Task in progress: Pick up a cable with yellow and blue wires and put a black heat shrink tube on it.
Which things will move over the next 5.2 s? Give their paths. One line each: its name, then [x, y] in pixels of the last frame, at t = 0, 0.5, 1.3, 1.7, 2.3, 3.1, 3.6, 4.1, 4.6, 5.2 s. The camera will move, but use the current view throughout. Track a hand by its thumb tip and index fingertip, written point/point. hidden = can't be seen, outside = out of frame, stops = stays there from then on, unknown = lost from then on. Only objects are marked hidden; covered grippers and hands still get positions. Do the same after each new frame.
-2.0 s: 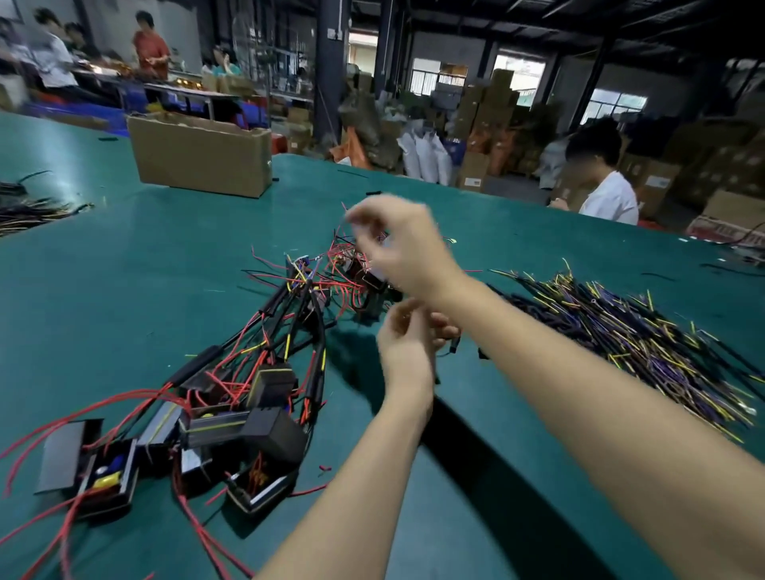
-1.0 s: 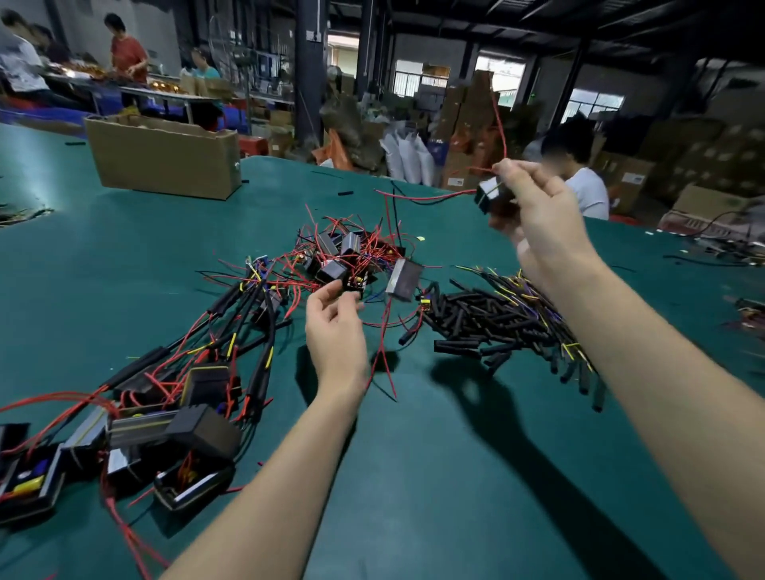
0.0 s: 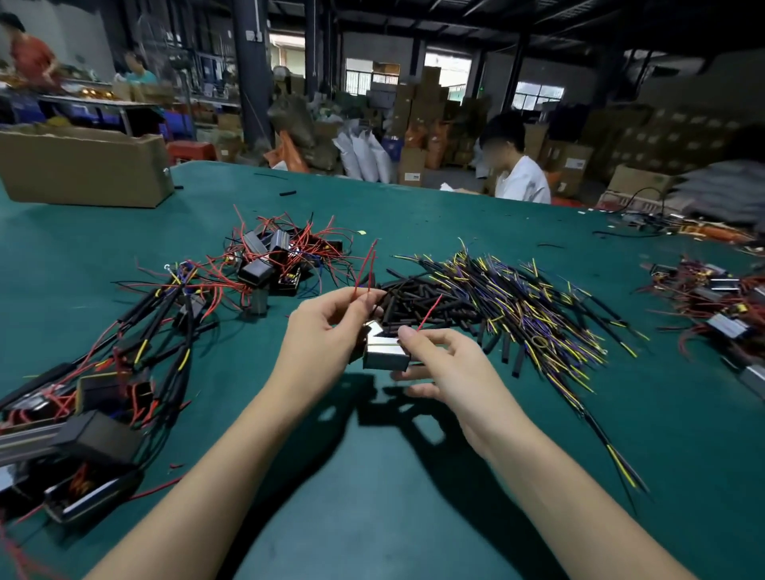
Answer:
black box module with red and black wires: [386, 353] [373, 377] [367, 403] [369, 405] [370, 403] [369, 406] [358, 411] [359, 413] [355, 418] [368, 411]
black box module with red and black wires: [372, 331] [361, 356] hidden hidden hidden hidden hidden hidden hidden hidden
left hand: [371, 294]/[392, 297] [367, 327]/[369, 342] [393, 322]/[413, 335] [406, 331]/[420, 346] [401, 339]/[407, 348] [401, 343]/[397, 357] [387, 326]/[400, 346] [402, 338]/[407, 351] [400, 338]/[401, 355] [391, 323]/[393, 334]
right hand: [398, 329]/[400, 339] [420, 316]/[410, 318] [409, 346]/[409, 334] [408, 337]/[408, 320] [408, 347]/[414, 348] [411, 355]/[418, 357] [421, 339]/[429, 348] [418, 336]/[430, 350] [412, 341]/[423, 351] [485, 320]/[480, 321]

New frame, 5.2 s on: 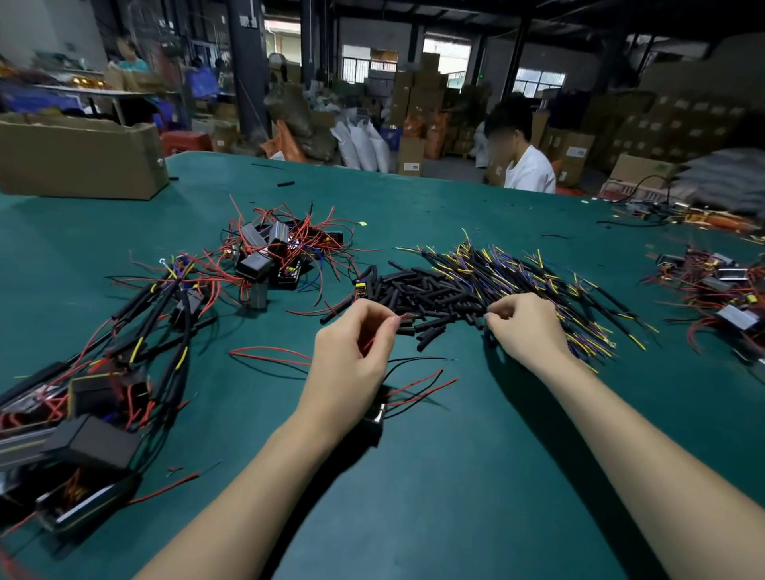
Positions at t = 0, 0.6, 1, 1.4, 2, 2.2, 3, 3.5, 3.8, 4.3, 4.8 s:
black box module with red and black wires: [375, 413] [373, 412] [372, 410] [363, 410] [362, 411] [361, 411] [362, 414] [361, 411] [360, 409] [359, 423] [355, 425]
black heat shrink tube: hidden hidden hidden [445, 282] [413, 291] [414, 291] [418, 304] [412, 309] [398, 323] [395, 327] [368, 343]
left hand: [396, 318]/[398, 330] [390, 316]/[398, 316] [389, 313]/[395, 311] [373, 310]/[383, 305] [376, 310]/[385, 310] [381, 314]/[388, 311] [387, 326]/[383, 318] [378, 344]/[367, 347] [376, 350]/[368, 351] [394, 355]/[377, 351] [372, 370]/[361, 368]
right hand: [491, 313]/[485, 314] [456, 323]/[458, 313] [466, 295]/[463, 276] [441, 277]/[453, 253] [437, 280]/[438, 274] [429, 284]/[430, 277] [428, 295]/[422, 282] [421, 301]/[421, 292] [403, 315]/[402, 318] [381, 340]/[378, 342] [383, 329]/[381, 331]

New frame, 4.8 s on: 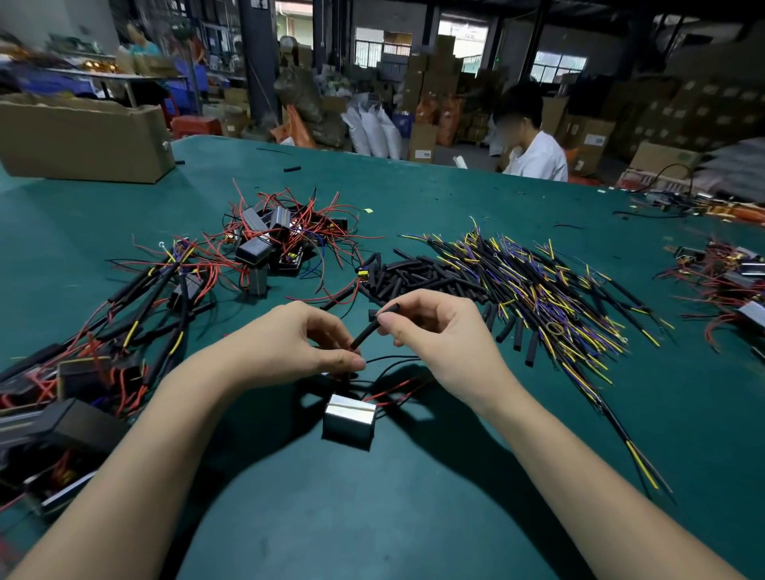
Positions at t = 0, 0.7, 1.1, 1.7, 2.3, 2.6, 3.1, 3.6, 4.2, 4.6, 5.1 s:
black box module with red and black wires: [350, 416] [367, 395] [369, 394] [362, 394] hidden hidden hidden hidden hidden hidden hidden
black heat shrink tube: [366, 332] [383, 318] [381, 330] [387, 323] [395, 315] [397, 314] [384, 310] [373, 304] stops
black heat shrink tube: hidden hidden hidden hidden hidden hidden [468, 308] [449, 296] [451, 293] [448, 294] [445, 294]
left hand: [369, 360]/[358, 358] [378, 356]/[366, 339] [377, 362]/[365, 345] [379, 335]/[375, 335] [426, 356]/[429, 327] [416, 347]/[401, 347] [402, 331]/[387, 345] [392, 325]/[381, 339] stops
right hand: [381, 319]/[379, 321] [400, 306]/[399, 310] [392, 322]/[391, 323] [412, 295]/[409, 300] [474, 268]/[462, 275] [428, 330]/[417, 322] [471, 296]/[467, 294] [464, 280]/[464, 289] [466, 276]/[467, 287] [462, 277]/[472, 290] [462, 277]/[479, 297]

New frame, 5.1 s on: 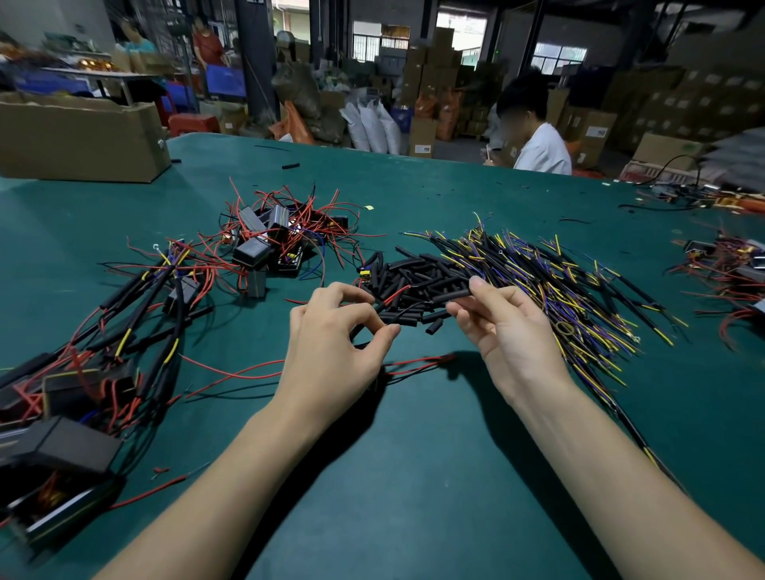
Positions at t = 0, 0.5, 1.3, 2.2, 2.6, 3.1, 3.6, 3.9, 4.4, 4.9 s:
black box module with red and black wires: hidden hidden hidden [371, 382] [356, 381] [346, 382] [349, 379] [348, 378] [335, 380] [336, 382]
black heat shrink tube: [452, 295] [445, 298] [432, 305] [409, 323] [384, 334] [389, 327] [384, 327] hidden hidden hidden
black-sleeved cable with yellow and blue wires: hidden hidden hidden hidden hidden hidden hidden hidden [516, 254] [500, 256]
left hand: [397, 327]/[384, 340] [400, 330]/[389, 336] [406, 320]/[410, 318] [393, 343]/[388, 340] [375, 347]/[366, 351] [388, 333]/[385, 339] [384, 324]/[384, 331] [393, 320]/[386, 330] [370, 313]/[371, 324] [370, 306]/[371, 319]
right hand: [470, 278]/[488, 298] [458, 284]/[472, 298] [437, 291]/[450, 291] [385, 331]/[393, 334] [422, 306]/[422, 319] [412, 310]/[413, 322] [505, 262]/[504, 285] [501, 291]/[509, 280] [517, 259]/[519, 271] [489, 292]/[489, 292]

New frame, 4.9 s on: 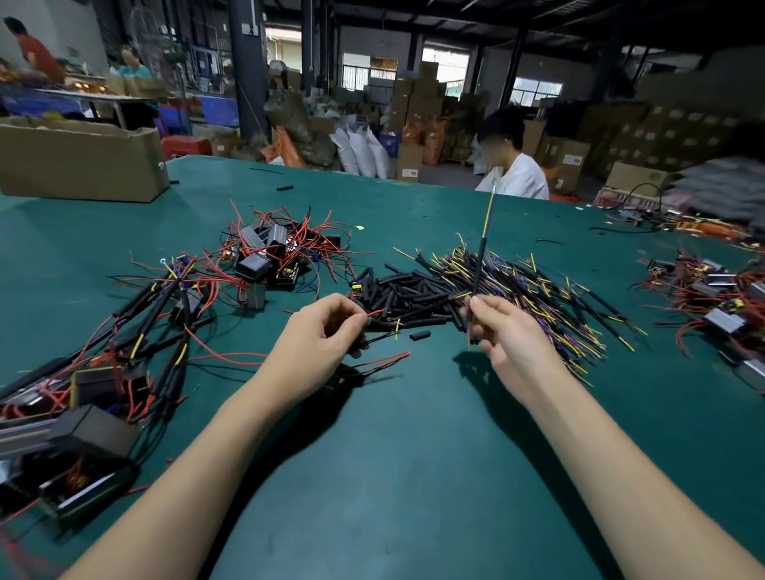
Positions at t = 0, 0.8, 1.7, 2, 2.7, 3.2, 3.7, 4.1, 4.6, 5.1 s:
black box module with red and black wires: [331, 383] [335, 381] [339, 380] [340, 381] [346, 385] [351, 389] [351, 392] [348, 394] [341, 395] [339, 399]
black-sleeved cable with yellow and blue wires: [478, 270] [422, 330] [428, 334] [413, 342] [428, 340] [446, 334] [446, 335] [443, 333] [439, 332] [436, 348]
left hand: [362, 313]/[364, 326] [365, 313]/[372, 327] [352, 296]/[364, 310] [355, 297]/[365, 311] [381, 314]/[382, 327] [388, 302]/[400, 301] [390, 313]/[398, 309] [389, 306]/[394, 312] [390, 316]/[388, 307] [394, 324]/[395, 317]
right hand: [469, 302]/[468, 302] [408, 344]/[403, 336] [394, 331]/[397, 337] [384, 334]/[378, 371] [391, 320]/[385, 326] [405, 312]/[400, 315] [401, 314]/[398, 315] [396, 315]/[391, 317] [402, 320]/[397, 307] [405, 322]/[405, 324]

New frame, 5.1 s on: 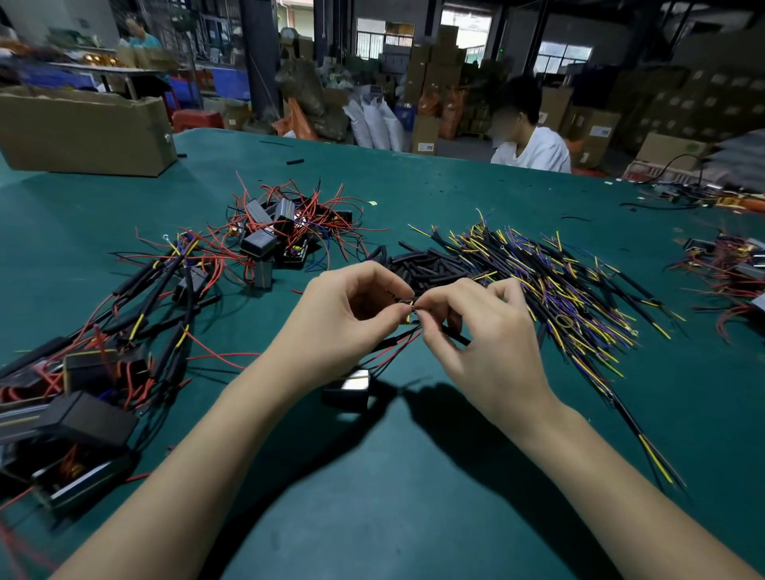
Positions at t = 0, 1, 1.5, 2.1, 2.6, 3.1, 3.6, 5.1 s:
black box module with red and black wires: [348, 387] [349, 393] [352, 387] [345, 386] [351, 389] [350, 390] [357, 399] [368, 401]
black-sleeved cable with yellow and blue wires: [454, 335] [451, 341] [437, 324] [462, 330] [461, 330] [461, 329] [459, 331] [483, 373]
left hand: [408, 307]/[409, 300] [407, 312]/[410, 317] [412, 301]/[414, 310] [400, 294]/[403, 299] [414, 298]/[418, 305] [408, 293]/[413, 309] [411, 295]/[406, 312] [423, 306]/[425, 316]
right hand: [420, 306]/[420, 308] [428, 305]/[428, 316] [408, 325]/[440, 296] [417, 305]/[413, 316] [417, 306]/[412, 313] [417, 306]/[406, 301] [419, 306]/[415, 309] [435, 312]/[420, 321]

